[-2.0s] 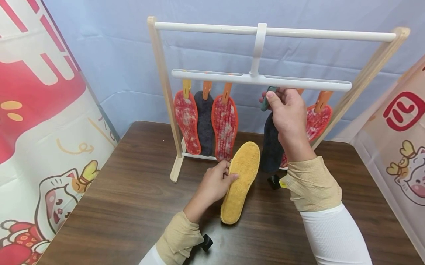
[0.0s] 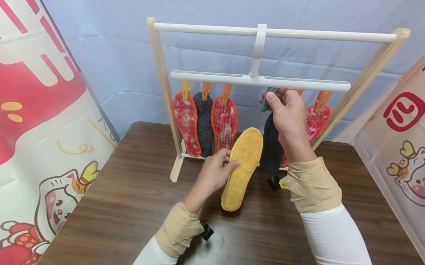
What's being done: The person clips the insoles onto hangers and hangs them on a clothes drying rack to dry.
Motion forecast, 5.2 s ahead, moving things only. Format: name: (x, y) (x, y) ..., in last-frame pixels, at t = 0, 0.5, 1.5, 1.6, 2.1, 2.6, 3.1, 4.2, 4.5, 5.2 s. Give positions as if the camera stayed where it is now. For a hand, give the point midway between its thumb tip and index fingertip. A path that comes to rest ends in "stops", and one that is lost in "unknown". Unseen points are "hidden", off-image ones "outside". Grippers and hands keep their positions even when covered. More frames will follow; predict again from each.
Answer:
yellow insole: (242, 169) (242, 164) (247, 157) (247, 157) (248, 155) (249, 153) (250, 152) (250, 149) (252, 148) (253, 146)
left hand: (242, 159) (241, 156) (246, 149) (246, 149) (247, 147) (247, 146) (248, 144) (249, 141) (249, 139) (251, 137)

